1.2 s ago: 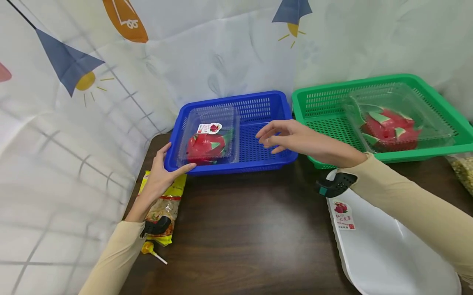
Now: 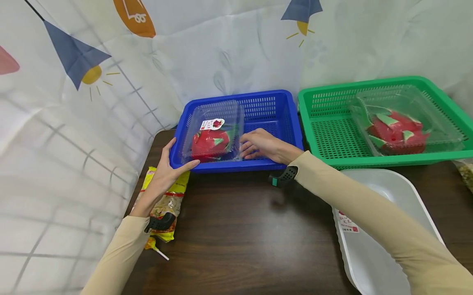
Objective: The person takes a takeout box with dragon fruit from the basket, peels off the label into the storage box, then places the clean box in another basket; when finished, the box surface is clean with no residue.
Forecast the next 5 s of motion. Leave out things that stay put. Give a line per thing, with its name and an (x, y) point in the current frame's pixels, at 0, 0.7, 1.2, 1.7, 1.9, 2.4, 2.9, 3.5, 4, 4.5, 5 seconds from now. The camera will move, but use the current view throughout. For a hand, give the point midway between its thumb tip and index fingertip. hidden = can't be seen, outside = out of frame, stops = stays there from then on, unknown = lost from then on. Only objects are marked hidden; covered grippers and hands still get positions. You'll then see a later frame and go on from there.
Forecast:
clear plastic box with dragon fruit: (214, 133) (212, 131) (209, 130) (210, 131) (211, 131) (211, 132) (218, 129) (232, 115) (254, 193) (279, 218) (281, 222)
white dragon fruit label sticker: (213, 125) (208, 121) (204, 119) (206, 121) (206, 121) (208, 121) (214, 116) (223, 96) (239, 174) (268, 207) (273, 211)
right hand: (232, 141) (231, 131) (226, 127) (220, 123) (220, 122) (219, 122) (230, 115) (258, 94) (278, 147) (302, 173) (299, 177)

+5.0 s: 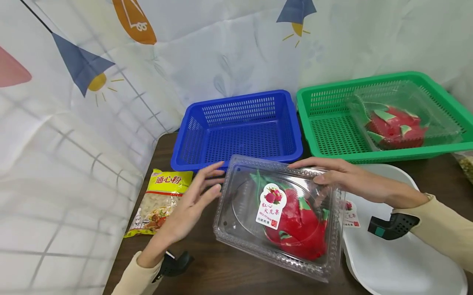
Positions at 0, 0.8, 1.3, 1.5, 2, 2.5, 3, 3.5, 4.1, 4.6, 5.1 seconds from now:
clear plastic box with dragon fruit: (279, 216) (278, 219) (273, 213) (272, 211) (272, 207) (272, 204) (273, 200) stops
white dragon fruit label sticker: (271, 206) (268, 205) (261, 201) (261, 200) (264, 198) (265, 195) (266, 190) stops
left hand: (209, 172) (225, 179) (217, 186) (217, 186) (220, 184) (221, 182) (223, 183) (223, 181) (223, 185) (241, 190) (246, 191)
right hand: (297, 173) (294, 172) (302, 167) (299, 175) (296, 178) (296, 175) (297, 168) (297, 169) (297, 174) (264, 181) (254, 184)

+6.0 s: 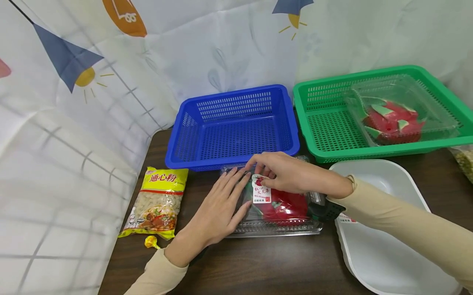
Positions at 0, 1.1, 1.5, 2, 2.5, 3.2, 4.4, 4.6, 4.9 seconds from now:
white dragon fruit label sticker: (262, 189) (263, 202) (314, 207) (370, 207) (377, 214) (376, 212) (380, 221) stops
right hand: (248, 178) (260, 206) (313, 202) (362, 201) (368, 210) (363, 205) (308, 180) (301, 178) (299, 178)

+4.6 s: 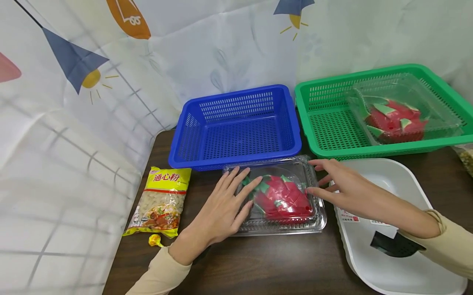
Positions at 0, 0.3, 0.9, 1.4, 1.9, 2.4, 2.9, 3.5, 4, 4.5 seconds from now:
clear plastic box with dragon fruit: (273, 197) (273, 197) (273, 197) (273, 196) (274, 201) (278, 204) (296, 172) (307, 187) (313, 209) (332, 168)
left hand: (250, 193) (248, 193) (216, 183) (221, 183) (218, 180) (215, 179) (223, 160) (243, 147) (259, 151) (253, 139)
right hand: (303, 177) (301, 177) (305, 181) (304, 183) (307, 186) (324, 181) (349, 138) (345, 126) (329, 158) unknown

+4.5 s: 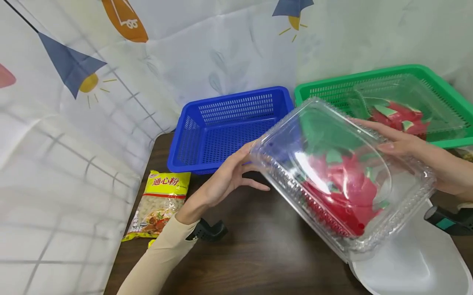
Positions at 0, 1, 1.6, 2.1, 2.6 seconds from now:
clear plastic box with dragon fruit: (333, 172) (363, 106) (351, 112) (351, 112) (346, 117)
left hand: (253, 143) (314, 144) (313, 141) stops

